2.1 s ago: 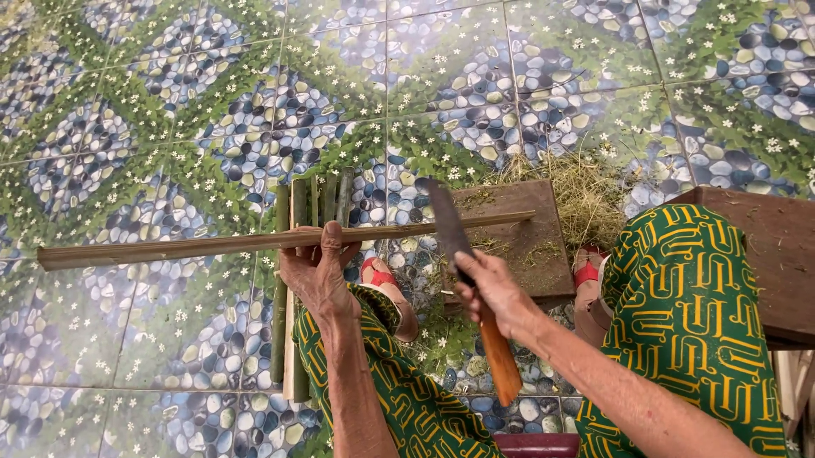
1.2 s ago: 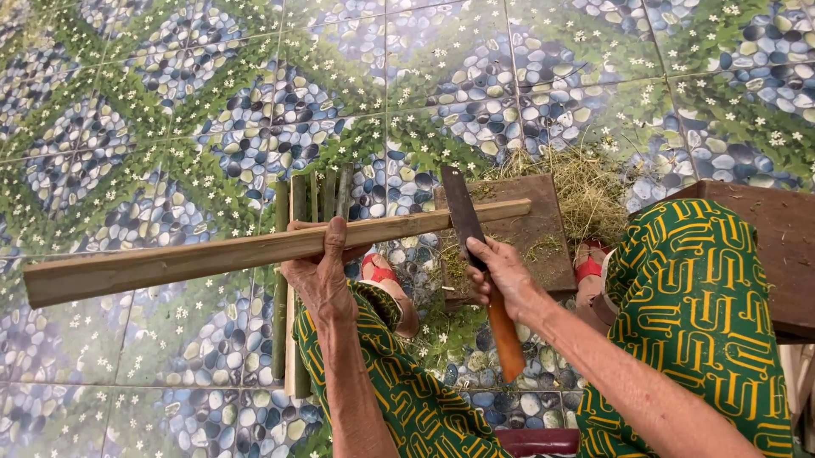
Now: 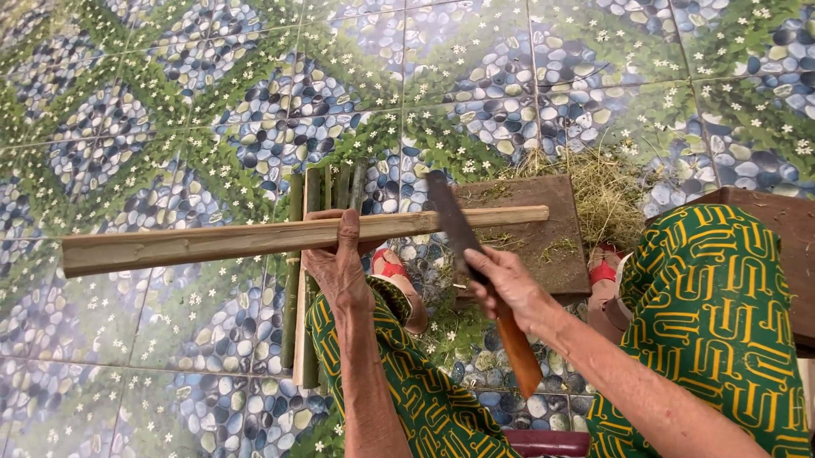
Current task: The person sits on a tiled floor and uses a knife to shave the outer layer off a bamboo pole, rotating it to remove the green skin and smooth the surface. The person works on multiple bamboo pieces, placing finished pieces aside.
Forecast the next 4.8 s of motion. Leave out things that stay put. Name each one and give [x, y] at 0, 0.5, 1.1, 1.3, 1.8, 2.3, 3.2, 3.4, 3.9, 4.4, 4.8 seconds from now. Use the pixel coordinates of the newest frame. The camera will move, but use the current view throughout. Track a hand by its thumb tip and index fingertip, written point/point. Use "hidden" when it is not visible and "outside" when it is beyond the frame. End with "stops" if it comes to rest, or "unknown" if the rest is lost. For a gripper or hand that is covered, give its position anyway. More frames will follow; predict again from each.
long split bamboo strip: [325, 233] [338, 226] [340, 226] [341, 225] [339, 227] [340, 224] [329, 228] [332, 229] [332, 241] [352, 226] [359, 232]
knife with orange wooden handle: [483, 280] [548, 247] [499, 258] [510, 250] [539, 238] [550, 235] [559, 227] [520, 243] [566, 238] [566, 261] [563, 261]
left hand: [349, 205]/[345, 216] [360, 213]/[353, 208] [365, 219]/[354, 209] [364, 220]/[351, 211] [362, 222]/[352, 216] [363, 219]/[354, 211] [372, 226]/[358, 207] [374, 225]/[365, 214] [385, 233]/[375, 225] [412, 216]/[404, 210] [411, 224]/[405, 218]
right hand: [466, 253]/[466, 269] [534, 228]/[529, 227] [489, 261]/[483, 225] [496, 250]/[492, 222] [531, 239]/[533, 215] [546, 234]/[547, 214] [556, 229]/[557, 218] [512, 250]/[509, 218] [564, 245]/[561, 235] [565, 233]/[563, 234] [552, 228]/[551, 234]

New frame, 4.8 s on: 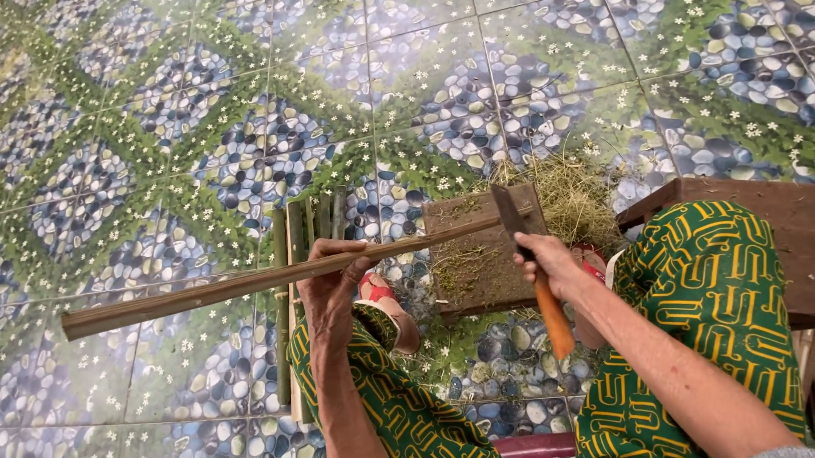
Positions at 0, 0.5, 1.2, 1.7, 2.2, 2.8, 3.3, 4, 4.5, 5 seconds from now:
long split bamboo strip: [318, 266] [318, 268] [316, 265] [315, 266] [316, 267] [312, 263] [312, 262] [316, 254] [368, 242] [405, 239]
knife with orange wooden handle: [531, 267] [510, 288] [478, 297] [488, 289] [478, 302] [463, 301] [511, 271] [497, 272] [502, 262] [513, 258]
left hand: [367, 252]/[362, 247] [369, 254]/[365, 249] [368, 249]/[365, 244] [367, 249]/[359, 248] [370, 251]/[359, 250] [360, 246]/[351, 245] [358, 245]/[347, 245] [348, 240]/[344, 240] [375, 242]/[377, 234] [351, 253]/[349, 247]
right hand: [517, 237]/[518, 242] [487, 249]/[493, 261] [452, 258]/[455, 273] [470, 250]/[469, 260] [453, 262]/[454, 275] [443, 270]/[439, 283] [497, 239]/[495, 251] [489, 240]/[478, 246] [504, 225]/[499, 238] [516, 229]/[515, 237]

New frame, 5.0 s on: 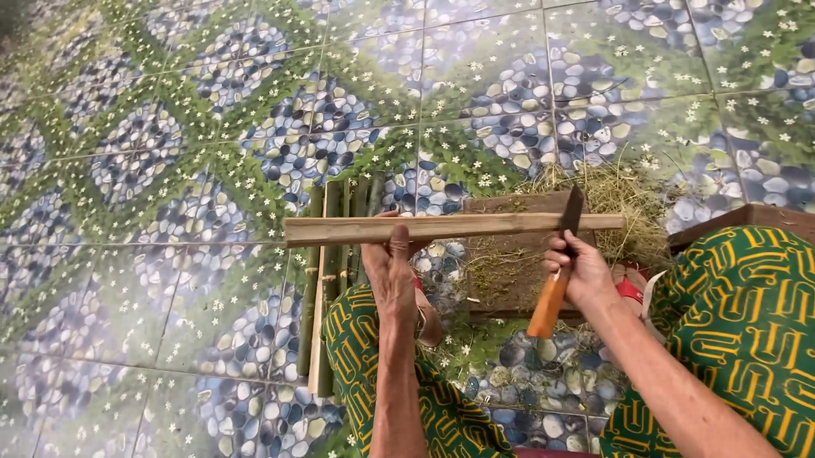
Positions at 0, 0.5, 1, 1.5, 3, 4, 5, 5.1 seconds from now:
long split bamboo strip: [452, 226] [493, 221] [554, 221] [583, 227] [595, 232] stops
knife with orange wooden handle: [558, 262] [574, 272] [577, 287] [595, 293] [586, 299] [578, 299] [552, 299] [553, 297]
left hand: [397, 233]/[394, 228] [422, 217]/[412, 209] [510, 223]/[501, 212] [525, 229]/[515, 215] [517, 235]/[516, 231] stops
right hand: [565, 232]/[562, 241] [579, 240]/[575, 243] [576, 254]/[574, 259] [598, 261]/[595, 265] [578, 258]/[574, 266] [562, 254]/[559, 265] [533, 263]/[524, 275] [542, 257]/[529, 268]

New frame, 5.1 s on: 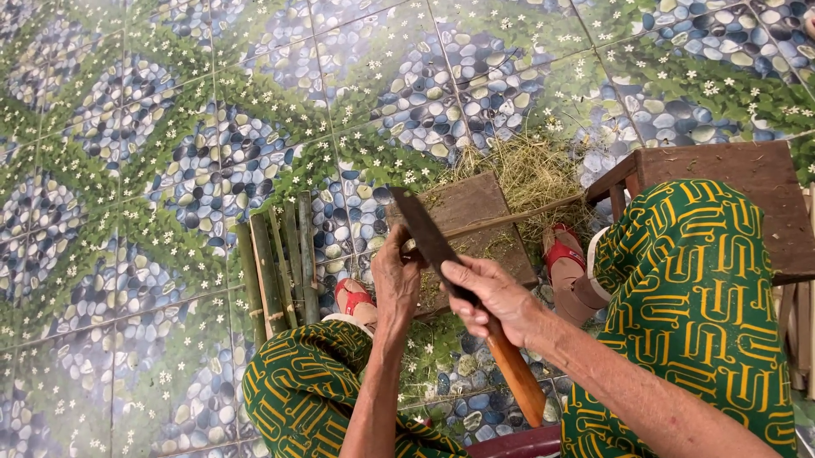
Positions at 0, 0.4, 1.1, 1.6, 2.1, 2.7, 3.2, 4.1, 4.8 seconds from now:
long split bamboo strip: [494, 223] [462, 219] [387, 241] [381, 244] [378, 247] [347, 275] [321, 269] [273, 302] [290, 290]
knife with orange wooden handle: [467, 302] [505, 268] [475, 286] [418, 321] [449, 273] [453, 273] [451, 260] [442, 267] [432, 314]
left hand: [425, 246]/[421, 241] [389, 228]/[384, 226] [250, 282]/[249, 272] [261, 279]/[257, 273] [248, 287]/[248, 279] [163, 341]/[174, 307] [219, 295]/[198, 259] [169, 343]/[172, 325] [192, 328]/[186, 315]
right hand: [447, 265]/[439, 278] [492, 231]/[488, 239] [455, 250]/[457, 258] [392, 283]/[392, 293] [434, 251]/[430, 258] [449, 240]/[440, 248] [445, 233]/[438, 228] [426, 237]/[420, 246] [408, 273]/[402, 284]

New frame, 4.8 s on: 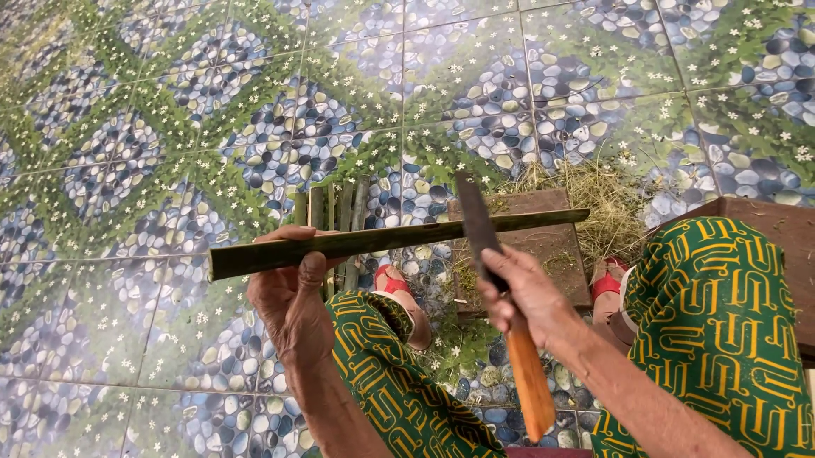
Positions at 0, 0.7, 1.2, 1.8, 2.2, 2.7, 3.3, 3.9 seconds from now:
long split bamboo strip: [397, 237] [405, 232] [434, 227] [480, 229] [498, 227] [391, 243] [395, 259] [395, 263]
knife with orange wooden handle: [502, 299] [466, 316] [482, 305] [461, 322] [438, 350] [530, 280] [502, 302] [511, 304]
left hand: [312, 248]/[306, 237] [324, 245]/[316, 227] [351, 237]/[329, 221] [404, 237]/[394, 224] [421, 238]/[396, 227] [270, 252]/[236, 246] [253, 273]/[261, 264] [256, 278]/[263, 276]
right hand: [487, 255]/[476, 265] [450, 292]/[438, 297] [467, 260]/[458, 271] [438, 283]/[429, 299] [414, 330]/[406, 342] [518, 247]/[512, 253] [493, 266]/[490, 271] [506, 270]/[498, 276]

